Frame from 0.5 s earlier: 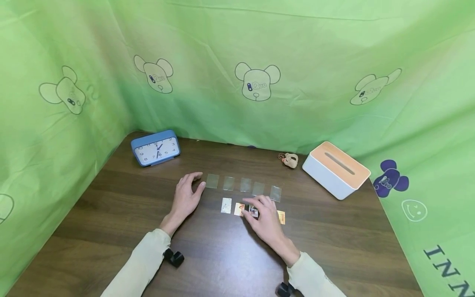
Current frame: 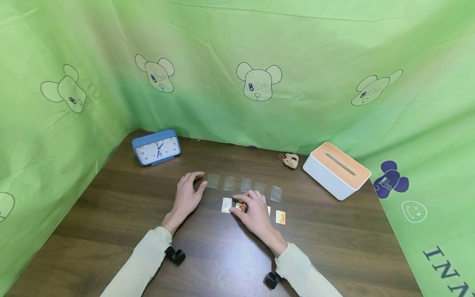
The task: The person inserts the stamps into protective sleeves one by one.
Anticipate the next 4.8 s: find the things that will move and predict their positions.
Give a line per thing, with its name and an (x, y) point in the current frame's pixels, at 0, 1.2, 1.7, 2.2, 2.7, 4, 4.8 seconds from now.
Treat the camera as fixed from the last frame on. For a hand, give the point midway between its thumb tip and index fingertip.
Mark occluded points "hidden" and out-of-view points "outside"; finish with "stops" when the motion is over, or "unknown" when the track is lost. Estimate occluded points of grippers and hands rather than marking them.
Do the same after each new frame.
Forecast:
white postage stamp: (226, 205) (226, 205) (227, 206) (232, 200) (240, 195) stops
clear plastic sleeve: (213, 181) (214, 182) (212, 177) (217, 183) (223, 190) (224, 192) (226, 193)
left hand: (207, 179) (213, 183) (212, 179) (215, 182) (220, 188) (222, 192) (224, 190)
right hand: (234, 205) (230, 206) (230, 206) (233, 201) (242, 198) stops

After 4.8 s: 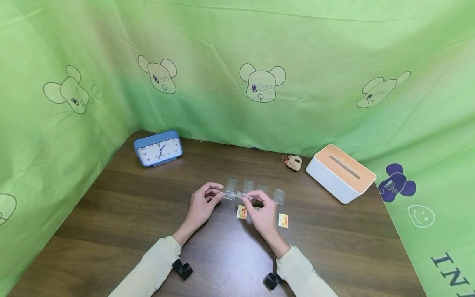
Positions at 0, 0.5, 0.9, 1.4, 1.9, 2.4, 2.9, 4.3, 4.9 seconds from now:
white postage stamp: (243, 196) (243, 195) (243, 195) (242, 196) (240, 198) (238, 199) (237, 200) stops
left hand: (227, 193) (228, 193) (228, 194) (228, 194) (229, 195) (230, 196) (231, 197) (234, 200) (234, 201)

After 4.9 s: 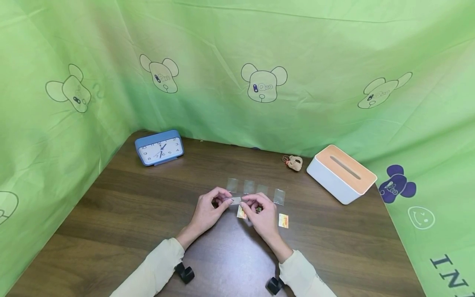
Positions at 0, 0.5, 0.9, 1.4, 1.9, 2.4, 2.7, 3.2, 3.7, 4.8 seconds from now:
white postage stamp: (235, 200) (236, 202) (237, 204) (231, 197) (216, 184) stops
clear plastic sleeve: (235, 200) (236, 202) (237, 204) (231, 197) (216, 184) stops
left hand: (235, 200) (236, 202) (236, 204) (228, 197) (213, 183) (210, 181) (216, 182) (222, 183) (223, 183) (228, 187)
right hand: (244, 203) (246, 203) (246, 203) (252, 203) (254, 203) (255, 203) (252, 204) (246, 213) (247, 215) (248, 209)

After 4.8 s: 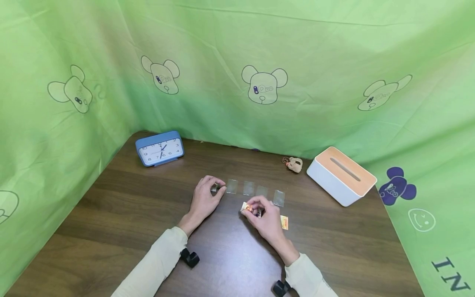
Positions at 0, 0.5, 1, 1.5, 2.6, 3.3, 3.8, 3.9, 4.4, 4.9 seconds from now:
orange and white postage stamp: (247, 207) (253, 203) (255, 203) (256, 202) (255, 202) (253, 200) (251, 200) (251, 200) (249, 202) (248, 204)
clear plastic sleeve: (232, 186) (232, 186) (232, 186) (233, 185) (239, 196) (240, 200) stops
left hand: (228, 188) (228, 188) (234, 186) (235, 188) (238, 198) (237, 200) (239, 201) stops
right hand: (248, 210) (252, 205) (253, 205) (254, 204) (257, 201) (257, 202) (256, 202) (257, 203) (254, 204) (250, 205)

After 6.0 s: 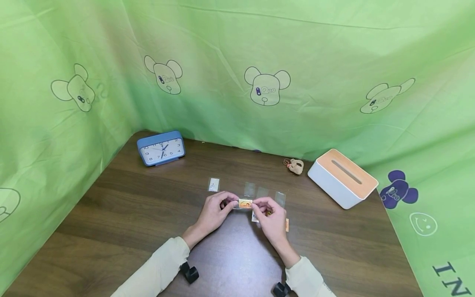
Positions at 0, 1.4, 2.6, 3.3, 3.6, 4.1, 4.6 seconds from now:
orange and white postage stamp: (246, 204) (243, 204) (238, 199) (231, 187) stops
clear plastic sleeve: (243, 204) (243, 204) (238, 199) (231, 187) stops
left hand: (241, 203) (242, 203) (237, 200) (229, 191) (228, 187) (240, 191) (249, 191)
right hand: (256, 206) (253, 208) (257, 207) (262, 206) (263, 207) (260, 212) (260, 216)

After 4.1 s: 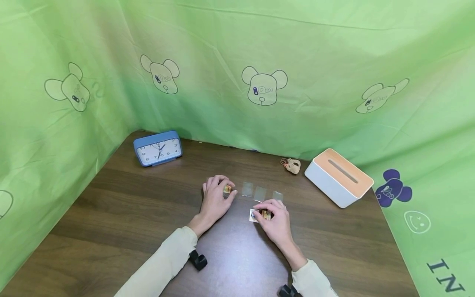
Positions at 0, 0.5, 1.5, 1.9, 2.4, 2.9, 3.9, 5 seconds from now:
postage stamp with dark picture: (253, 215) (253, 215) (253, 217) (254, 212) (257, 209) (255, 210) (258, 202) (258, 199)
clear plastic sleeve: (247, 190) (247, 190) (246, 195) (243, 194) (242, 192) (243, 195) (243, 197) (245, 200)
left hand: (238, 191) (247, 190) (246, 195) (243, 196) (241, 192) (242, 198) (243, 200) (246, 203)
right hand: (257, 212) (257, 216) (257, 217) (258, 213) (260, 211) (261, 211) (266, 206) (267, 204)

